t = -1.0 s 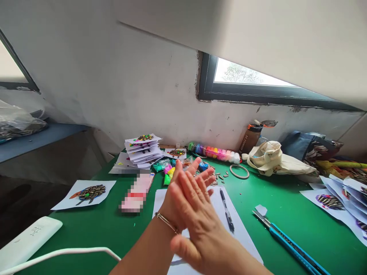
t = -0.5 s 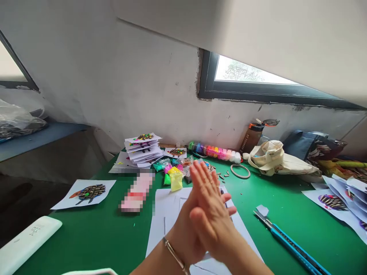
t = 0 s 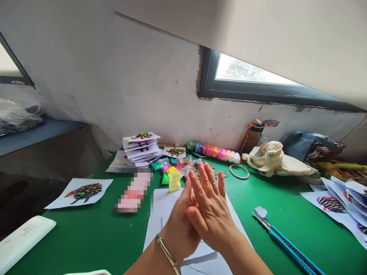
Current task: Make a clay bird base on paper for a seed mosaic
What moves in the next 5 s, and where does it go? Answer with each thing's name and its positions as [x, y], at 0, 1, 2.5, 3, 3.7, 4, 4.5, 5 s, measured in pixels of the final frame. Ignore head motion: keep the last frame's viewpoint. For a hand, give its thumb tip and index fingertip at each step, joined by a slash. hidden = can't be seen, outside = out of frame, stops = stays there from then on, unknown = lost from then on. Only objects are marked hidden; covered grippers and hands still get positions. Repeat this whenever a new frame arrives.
yellow clay piece: hidden hidden [187, 217] [187, 218] [191, 225] [197, 215] [207, 196] [206, 199]
left hand: [188, 179]/[207, 172] [174, 191]/[187, 176] [178, 178]/[198, 183] [178, 179]/[195, 185] [185, 182]/[200, 189] [184, 179]/[200, 185] [212, 198]/[212, 202] [210, 198]/[210, 205]
right hand: [182, 223]/[185, 179] [160, 268]/[167, 198] unknown

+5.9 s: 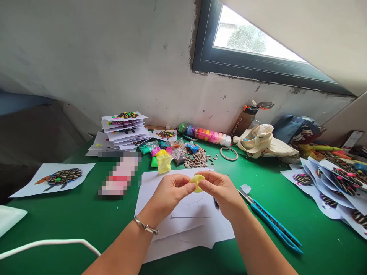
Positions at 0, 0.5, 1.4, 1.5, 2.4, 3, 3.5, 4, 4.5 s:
left hand: [201, 183]/[199, 188] [201, 185]/[199, 189] [200, 182]/[198, 187] [199, 181]/[197, 187] [197, 178]/[195, 181] [197, 180]/[195, 181] [197, 180]/[197, 180] [194, 179]/[193, 182] [195, 178]/[191, 187]
right hand: [198, 181]/[195, 179] [198, 181]/[196, 181] [199, 178]/[197, 185] [199, 178]/[197, 185] [197, 181]/[194, 185] [195, 182]/[193, 184] [193, 184]/[190, 182] [192, 185]/[189, 185] [195, 180]/[194, 182]

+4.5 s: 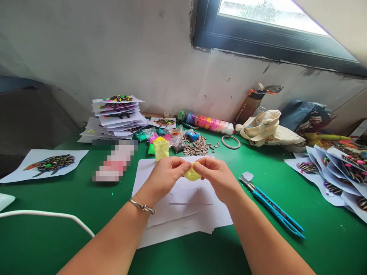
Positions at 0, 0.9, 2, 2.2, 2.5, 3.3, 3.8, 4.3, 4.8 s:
left hand: [193, 163]/[188, 174] [192, 162]/[189, 172] [193, 166]/[187, 182] [190, 164]/[183, 180] [192, 169]/[190, 176] [194, 167]/[189, 177] [192, 166]/[187, 173] [193, 168]/[189, 174] [193, 164]/[189, 170]
right hand: [193, 165]/[192, 168] [191, 166]/[189, 166] [191, 168]/[184, 169] [188, 171]/[186, 172] [190, 169]/[189, 174] [192, 166]/[190, 175] [192, 170]/[194, 177] [192, 167]/[190, 169] [190, 171]/[186, 170]

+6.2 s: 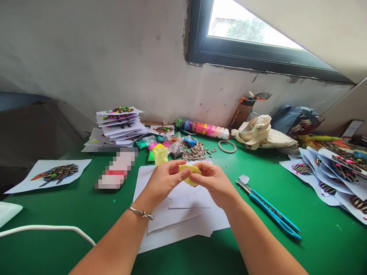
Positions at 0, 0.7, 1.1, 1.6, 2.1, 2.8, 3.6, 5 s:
left hand: [192, 171]/[190, 167] [189, 171]/[188, 177] [188, 170]/[188, 175] [187, 167]/[188, 173] [185, 164]/[185, 170] [192, 168]/[188, 161] [190, 171]/[189, 167] [189, 170]/[190, 171]
right hand: [189, 175]/[189, 173] [187, 178]/[188, 180] [189, 176]/[188, 177] [190, 175]/[189, 179] [193, 170]/[189, 176] [195, 169]/[194, 175] [194, 170]/[193, 172] [189, 175]/[188, 176]

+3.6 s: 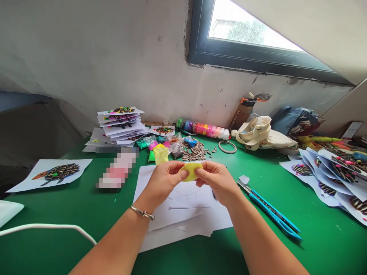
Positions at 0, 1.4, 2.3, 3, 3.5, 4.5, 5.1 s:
left hand: [191, 170]/[190, 167] [189, 170]/[191, 171] [190, 172]/[191, 177] [189, 172]/[190, 178] [195, 173]/[194, 177] [195, 172]/[189, 175] [195, 175]/[191, 176]
right hand: [195, 170]/[194, 172] [190, 175]/[188, 176] [187, 177]/[187, 182] [185, 178]/[188, 183] [193, 168]/[192, 169] [194, 172]/[196, 167] [194, 174]/[194, 170]

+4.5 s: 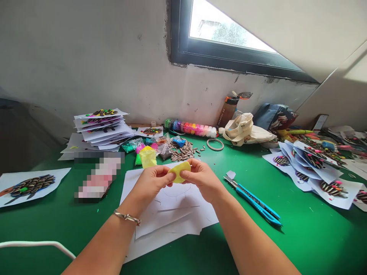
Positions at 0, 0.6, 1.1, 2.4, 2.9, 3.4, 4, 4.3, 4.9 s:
yellow clay piece: [180, 172] [180, 172] [182, 181] [182, 182] [183, 183] [183, 181] [181, 182] [184, 185] [181, 183]
left hand: [181, 173]/[177, 177] [181, 176]/[179, 177] [182, 182]/[178, 190] [179, 181]/[177, 189] [181, 181]/[178, 187] [183, 182]/[180, 187] [181, 181]/[176, 187] [183, 181]/[177, 191] [181, 176]/[177, 186]
right hand: [179, 173]/[183, 168] [180, 175]/[181, 171] [181, 173]/[180, 175] [179, 176]/[179, 178] [179, 173]/[181, 177] [180, 170]/[181, 175] [179, 171]/[179, 173] [177, 175]/[180, 181] [179, 168]/[178, 175]

